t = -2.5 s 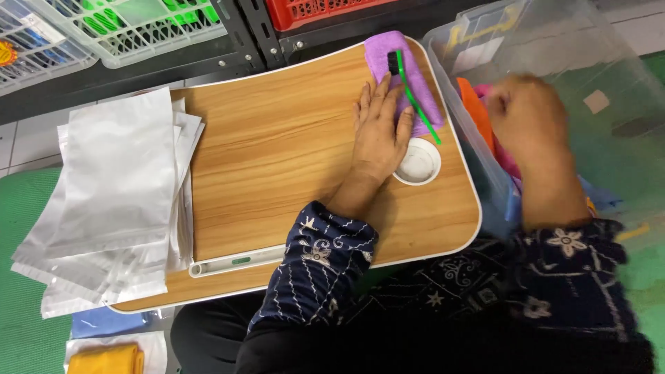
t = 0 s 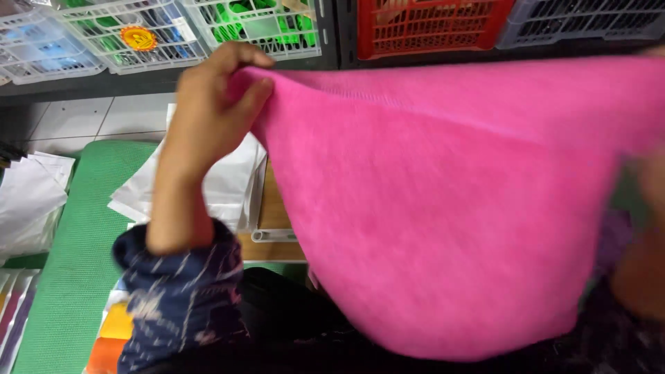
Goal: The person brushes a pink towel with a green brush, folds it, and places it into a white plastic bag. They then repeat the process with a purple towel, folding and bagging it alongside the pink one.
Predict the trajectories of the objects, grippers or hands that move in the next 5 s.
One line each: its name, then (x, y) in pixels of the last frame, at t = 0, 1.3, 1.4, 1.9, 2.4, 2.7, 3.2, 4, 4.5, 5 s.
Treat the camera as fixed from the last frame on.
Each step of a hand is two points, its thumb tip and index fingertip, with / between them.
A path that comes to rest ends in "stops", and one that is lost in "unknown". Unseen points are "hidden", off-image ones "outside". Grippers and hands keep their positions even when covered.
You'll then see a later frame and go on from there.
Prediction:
pink towel: (442, 192) (372, 167) stops
green brush with black bristles: hidden (523, 127) (522, 131) (525, 139) (344, 242) (495, 234) (466, 246) (486, 223) (362, 216) (348, 216)
left hand: (261, 81)/(269, 65) (452, 193)/(442, 156) (452, 194)/(443, 158) (320, 223)/(304, 185) (311, 222)/(298, 187) (312, 224)/(300, 189) (313, 224)/(300, 189) (307, 224)/(294, 188) stops
right hand: (646, 124)/(641, 109) (504, 140)/(522, 133) (504, 137)/(517, 139) (532, 164)/(520, 146) (370, 280)/(359, 252) (511, 266)/(508, 242) (487, 295)/(473, 254) (506, 263)/(498, 238) (383, 258)/(373, 236) (384, 249)/(369, 226)

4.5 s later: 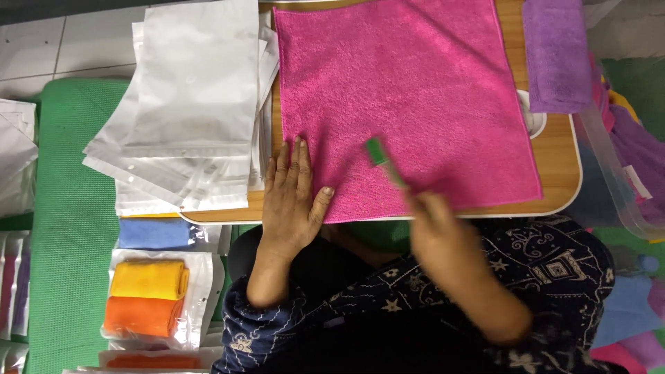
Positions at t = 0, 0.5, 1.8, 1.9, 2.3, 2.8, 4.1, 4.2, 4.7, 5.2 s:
green brush with black bristles: (394, 173) (378, 174) (465, 124) (394, 140) (510, 107) (424, 107) (385, 32) (342, 76) (359, 69) (379, 95)
left hand: (331, 188)/(307, 143) (331, 186)/(305, 142) (338, 182)/(307, 137) (342, 158)/(315, 115) (335, 136)/(308, 98) (335, 134)/(308, 102) (337, 135)/(306, 98) (337, 135)/(306, 98) (339, 134)/(309, 100) (335, 139)/(311, 98)
right hand: (416, 221)/(406, 196) (418, 211)/(401, 185) (479, 174)/(470, 140) (423, 188)/(408, 160) (516, 123)/(517, 120) (444, 153)/(430, 120) (420, 64)/(394, 43) (388, 96)/(355, 82) (400, 98)/(374, 78) (420, 129)/(392, 103)

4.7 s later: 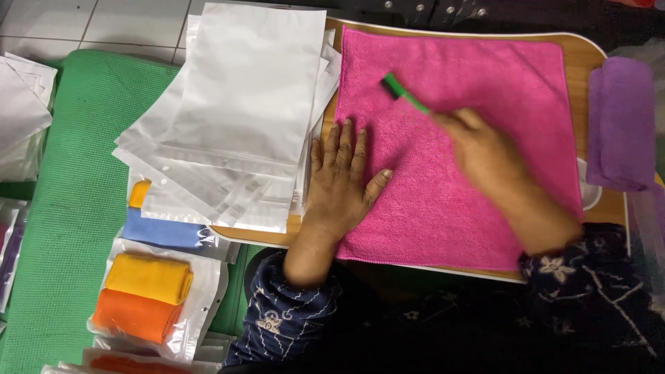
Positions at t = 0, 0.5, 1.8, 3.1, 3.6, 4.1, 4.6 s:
green brush with black bristles: (419, 105) (438, 137) (499, 224) (562, 272) (465, 259) (455, 250) (578, 237)
left hand: (394, 172)/(365, 128) (388, 175)/(369, 128) (404, 211)/(384, 167) (402, 211)/(382, 165) (403, 210)/(382, 166) (405, 212)/(384, 167) (406, 212)/(388, 162)
right hand: (455, 142)/(432, 117) (474, 179)/(451, 148) (511, 272)/(504, 243) (572, 322)/(572, 293) (488, 309)/(479, 283) (480, 298)/(468, 271) (582, 288)/(585, 256)

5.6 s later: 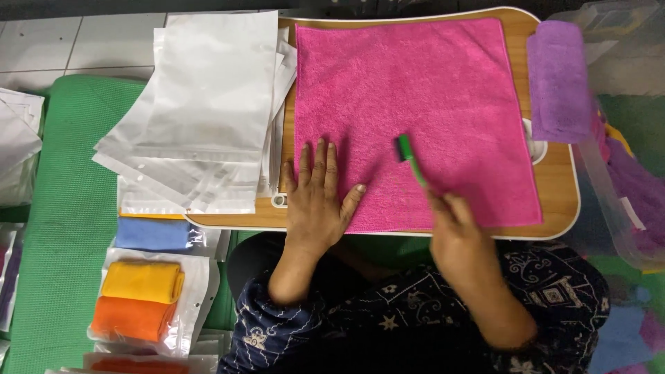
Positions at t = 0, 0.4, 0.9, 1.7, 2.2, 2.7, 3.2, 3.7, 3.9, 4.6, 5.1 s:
pink towel: (412, 125) (412, 125) (412, 125) (412, 125) (412, 125) (412, 125) (412, 125) (412, 125) (412, 125) (417, 144) (414, 143)
green brush with black bristles: (418, 172) (408, 169) (493, 141) (395, 210) (406, 226) (529, 214) (567, 221) (498, 187) (534, 187) (450, 187) (525, 165)
left hand: (363, 186)/(333, 144) (366, 188)/(333, 144) (366, 189)/(334, 144) (367, 188)/(335, 144) (366, 189)/(335, 144) (367, 189)/(336, 144) (367, 189)/(336, 143) (368, 189)/(338, 143) (368, 189)/(339, 143) (363, 185)/(340, 142) (348, 149)/(329, 111)
right hand: (437, 220)/(426, 194) (435, 217)/(418, 190) (508, 190)/(500, 154) (428, 252)/(410, 229) (442, 274)/(425, 251) (543, 275)/(539, 242) (577, 278)/(576, 244) (515, 245)/(508, 208) (546, 244)/(544, 212) (478, 234)/(464, 210) (534, 216)/(530, 179)

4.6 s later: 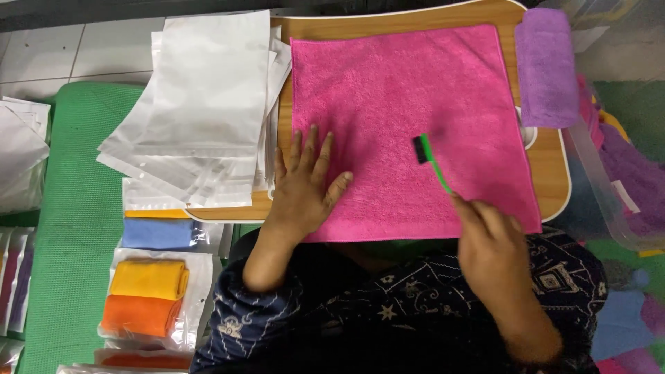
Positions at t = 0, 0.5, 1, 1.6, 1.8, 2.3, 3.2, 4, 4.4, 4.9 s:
green brush with black bristles: (439, 175) (515, 151) (422, 146) (379, 142) (486, 106) (392, 96) (388, 84) (463, 120) (508, 154) (528, 158)
left hand: (353, 175)/(331, 135) (339, 141)/(320, 106) (340, 142)/(320, 110) (337, 142)/(316, 111) (337, 144)/(314, 107) (339, 142)/(315, 109) (339, 142)/(316, 110) (338, 144)/(317, 107) (343, 148)/(323, 107) (337, 167)/(324, 129)
right hand: (467, 219)/(452, 196) (523, 201)/(518, 164) (445, 194)/(429, 163) (406, 182)/(387, 151) (497, 148)/(490, 116) (419, 136)/(398, 106) (413, 123)/(393, 93) (489, 176)/(471, 132) (527, 207)/(520, 169) (551, 199)/(539, 169)

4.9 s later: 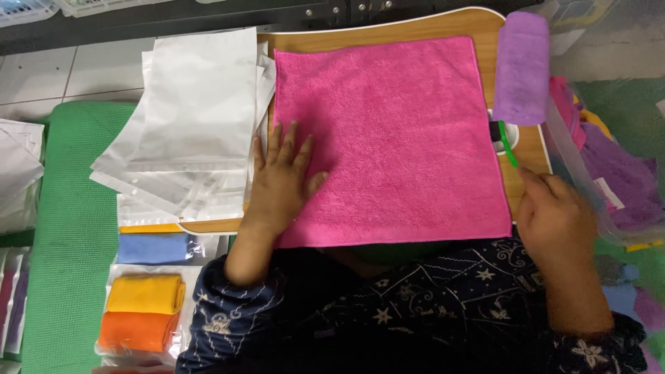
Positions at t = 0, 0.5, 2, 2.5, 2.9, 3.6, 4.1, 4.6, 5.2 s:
pink towel: (384, 143) (381, 141) (384, 138) (377, 123) (395, 121) (365, 133) (372, 135) (373, 142) (369, 140)
green brush with black bristles: (511, 158) (519, 164) (519, 164) (519, 164) (519, 164) (519, 164) (516, 163) (456, 139) (445, 70)
left hand: (327, 173)/(312, 137) (283, 242)/(299, 217) (277, 106)/(283, 108) (246, 105)/(250, 97) (206, 130)/(198, 118) (324, 236)/(332, 222) (344, 188)/(325, 150) (349, 190)/(326, 150) (349, 182)/(307, 139)
right hand: (535, 196)/(522, 168) (458, 252)/(469, 209) (465, 86)/(458, 83) (508, 73)/(512, 59) (576, 56)/(568, 13) (511, 87)/(495, 72) (536, 188)/(530, 171) (473, 167)/(464, 140) (466, 100)/(452, 78)

